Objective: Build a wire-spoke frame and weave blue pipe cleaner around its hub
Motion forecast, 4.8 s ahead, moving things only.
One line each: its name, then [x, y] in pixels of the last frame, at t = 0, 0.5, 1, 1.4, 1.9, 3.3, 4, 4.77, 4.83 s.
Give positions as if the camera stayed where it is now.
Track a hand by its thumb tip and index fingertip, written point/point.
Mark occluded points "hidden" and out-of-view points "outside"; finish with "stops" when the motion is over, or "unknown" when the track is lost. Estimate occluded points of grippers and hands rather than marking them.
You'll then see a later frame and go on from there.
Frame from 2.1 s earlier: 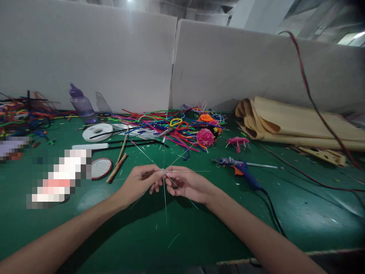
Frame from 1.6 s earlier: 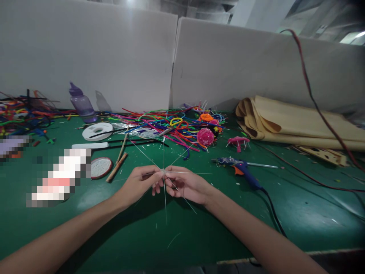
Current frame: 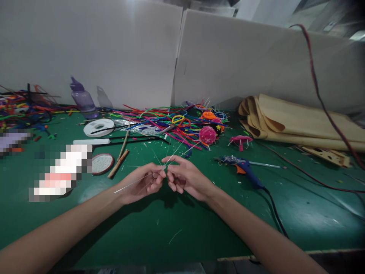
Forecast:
blue hot glue gun: [241, 164] [241, 164] [241, 164] [241, 164] [242, 165] [209, 159] stops
right hand: [168, 167]/[164, 161] [169, 162]/[168, 169] [171, 162]/[170, 166] [180, 155]/[180, 161] [241, 174]/[257, 182] [205, 174]/[220, 166] stops

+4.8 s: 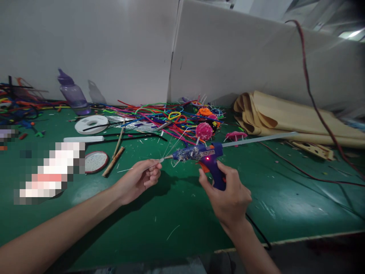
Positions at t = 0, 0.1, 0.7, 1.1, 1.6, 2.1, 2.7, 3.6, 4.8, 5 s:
blue hot glue gun: [208, 155] [208, 155] [237, 153] [235, 160] stops
left hand: [159, 162]/[160, 168] [159, 162]/[160, 168] [161, 163]/[161, 170] [160, 162]/[159, 169] [154, 155]/[154, 163] [155, 156]/[155, 164] [158, 160]/[158, 169] stops
right hand: [202, 171]/[216, 163] [202, 171]/[216, 163] [231, 160]/[242, 158] [233, 165]/[241, 164] [185, 152]/[186, 152] [177, 152]/[177, 155] [168, 164]/[167, 167] [169, 163]/[169, 168] [167, 165]/[166, 170] [167, 164]/[166, 169]

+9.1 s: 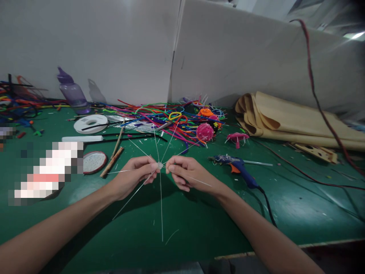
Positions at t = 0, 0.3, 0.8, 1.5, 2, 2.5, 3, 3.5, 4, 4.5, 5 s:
right hand: [168, 167]/[169, 172] [167, 167]/[169, 172] [168, 169]/[169, 174] [168, 168]/[170, 173] [167, 168]/[169, 170] [168, 169]/[169, 172] [168, 169]/[168, 175] [176, 164]/[175, 172] [168, 168]/[170, 174] stops

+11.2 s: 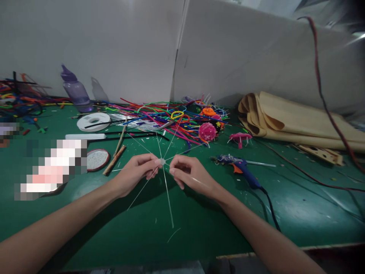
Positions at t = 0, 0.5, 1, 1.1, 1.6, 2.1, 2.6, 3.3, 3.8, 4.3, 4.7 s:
white wire-spoke frame: [163, 161] [160, 156] [167, 169] [167, 170] [167, 169] [164, 154] [164, 160] [161, 160] [160, 161] [154, 170] [151, 174]
left hand: [161, 161]/[160, 168] [159, 157]/[158, 164] [168, 171]/[166, 174] [169, 173]/[166, 176] [168, 173]/[168, 181] [163, 162]/[161, 172] [159, 162]/[163, 155] [160, 160]/[162, 160] [137, 160]/[142, 161] [114, 167]/[119, 169] [114, 170]/[117, 163]
right hand: [170, 170]/[173, 175] [167, 166]/[165, 160] [165, 167]/[167, 168] [165, 168]/[168, 169] [166, 166]/[168, 167] [176, 153]/[175, 159] [175, 156]/[176, 163] [173, 154]/[175, 162] [175, 154]/[177, 162] [179, 150]/[181, 158] [152, 124]/[154, 127]

